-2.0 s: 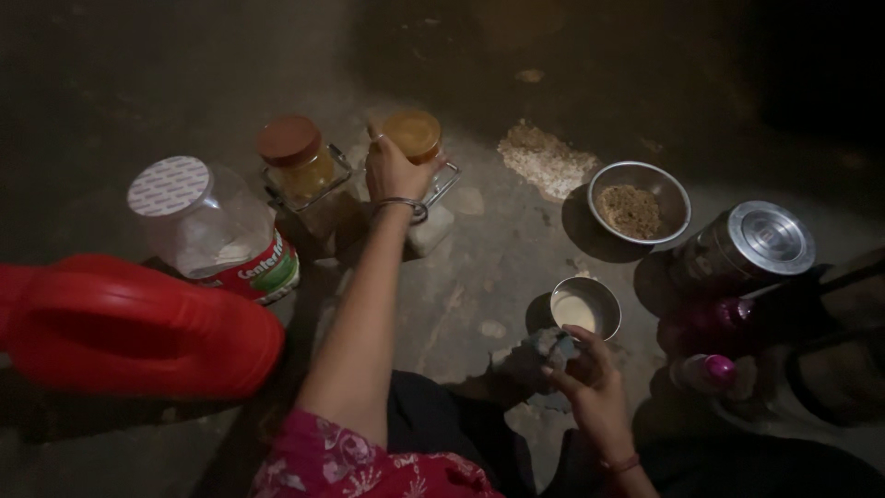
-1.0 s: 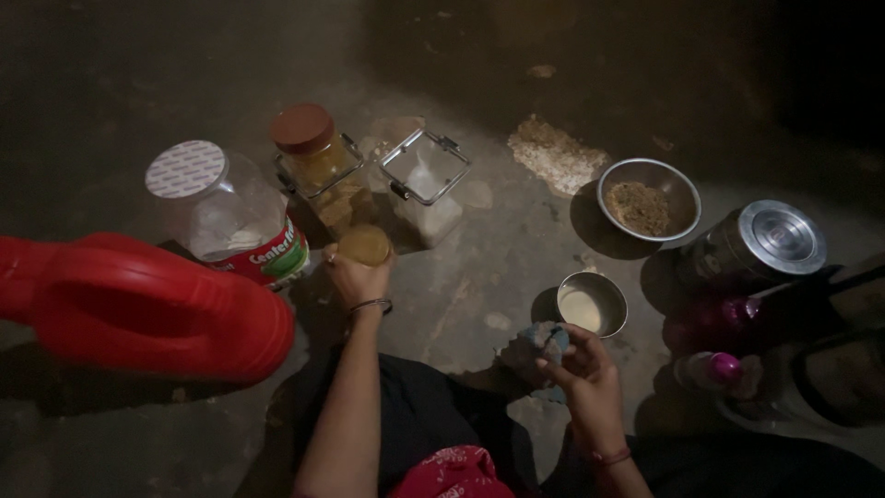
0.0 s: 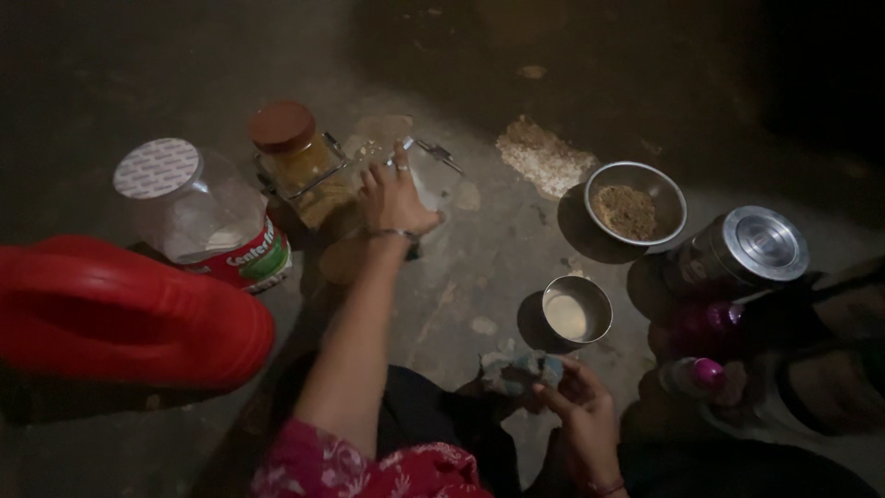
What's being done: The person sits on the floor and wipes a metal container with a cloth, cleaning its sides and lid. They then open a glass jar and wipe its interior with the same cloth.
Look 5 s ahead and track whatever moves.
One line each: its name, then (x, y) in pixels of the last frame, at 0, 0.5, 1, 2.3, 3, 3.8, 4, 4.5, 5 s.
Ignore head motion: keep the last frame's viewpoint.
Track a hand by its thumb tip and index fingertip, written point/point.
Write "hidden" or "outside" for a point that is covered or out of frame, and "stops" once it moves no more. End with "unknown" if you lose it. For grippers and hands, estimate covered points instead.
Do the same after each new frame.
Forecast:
square clear clip-lid container of white powder: (422, 187) (487, 291) (491, 292) (484, 291) (484, 288) (476, 288) (476, 288) (476, 288) (486, 280)
blue-grey cloth: (520, 375) (526, 379) (522, 380) (520, 378) (516, 381) (518, 380) (517, 380) (536, 376) (547, 349)
left hand: (440, 216)/(396, 141) (519, 304)/(454, 246) (501, 290)/(497, 258) (476, 254)/(485, 240) (485, 270)/(486, 264) (478, 195)/(479, 187) (482, 189)/(479, 191) (505, 238)/(480, 185) (528, 280)/(480, 229)
right hand: (540, 388)/(548, 359) (542, 390)/(550, 359) (539, 392)/(547, 363) (536, 396)/(544, 365) (533, 397)/(539, 369) (534, 397)/(539, 369) (533, 396)/(538, 368) (567, 375)/(575, 353) (576, 301)/(587, 290)

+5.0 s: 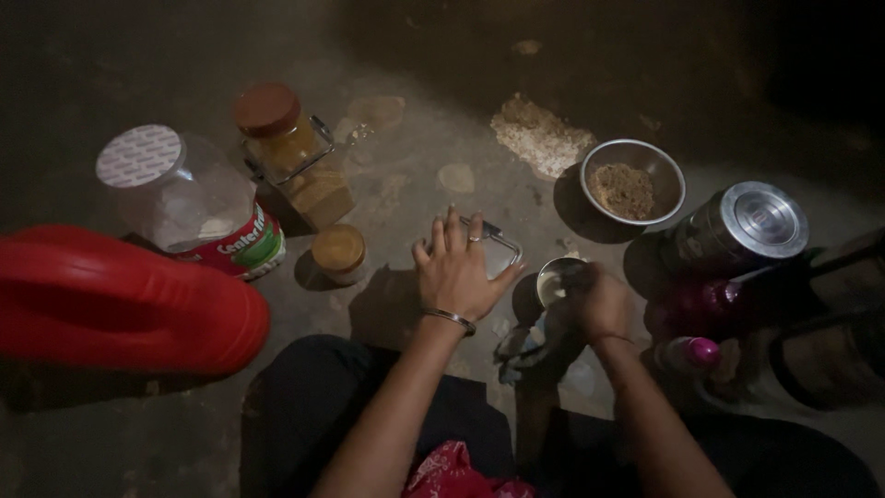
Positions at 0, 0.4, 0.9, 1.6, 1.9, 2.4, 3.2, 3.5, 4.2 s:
square clear clip-lid container of white powder: (480, 263) (481, 261) (483, 262) (483, 263) (484, 263) (483, 263) (482, 264) (481, 272) (514, 302)
blue-grey cloth: (543, 332) (530, 337) (545, 326) (543, 325) (546, 340) (549, 342) (548, 345) (548, 343) (560, 354)
left hand: (522, 263)/(473, 211) (521, 263)/(474, 217) (521, 261)/(475, 217) (522, 261)/(476, 219) (522, 262)/(476, 218) (522, 262)/(475, 218) (524, 261)/(474, 217) (500, 237)/(464, 201) (493, 249)/(503, 244)
right hand: (573, 284)/(584, 272) (556, 287)/(561, 287) (599, 272)/(589, 270) (591, 280)/(591, 273) (576, 277)/(574, 274) (573, 269)/(577, 275) (578, 264)/(581, 278) (579, 290)/(595, 277) (555, 353)/(564, 329)

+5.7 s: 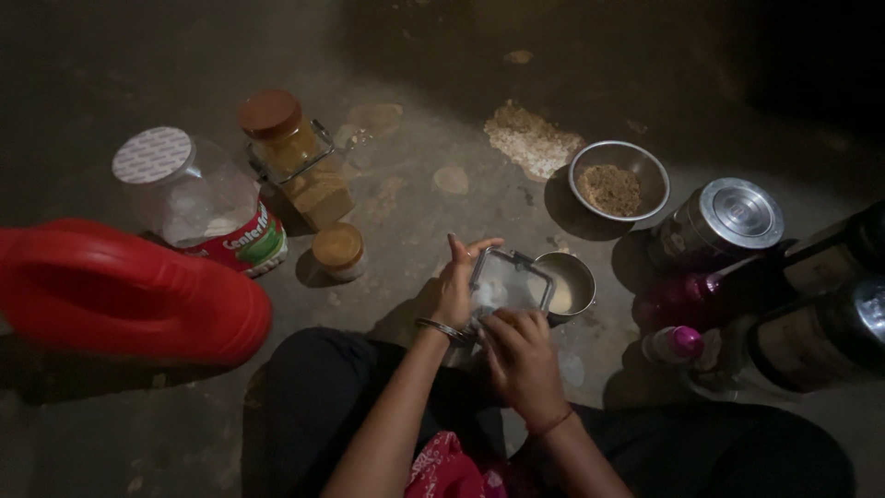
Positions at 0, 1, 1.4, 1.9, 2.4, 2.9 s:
blue-grey cloth: (492, 332) (504, 363) (490, 362) (482, 340) (498, 351) (529, 305)
left hand: (449, 242)/(501, 244) (491, 243)/(512, 249) (468, 247)/(496, 249) (451, 245)/(485, 247) (476, 243)/(501, 248) (478, 241)/(504, 249)
right hand: (485, 340)/(486, 317) (506, 283)/(506, 263) (491, 285)/(481, 263) (478, 305)/(470, 283) (501, 292)/(496, 271) (524, 305)/(525, 278)

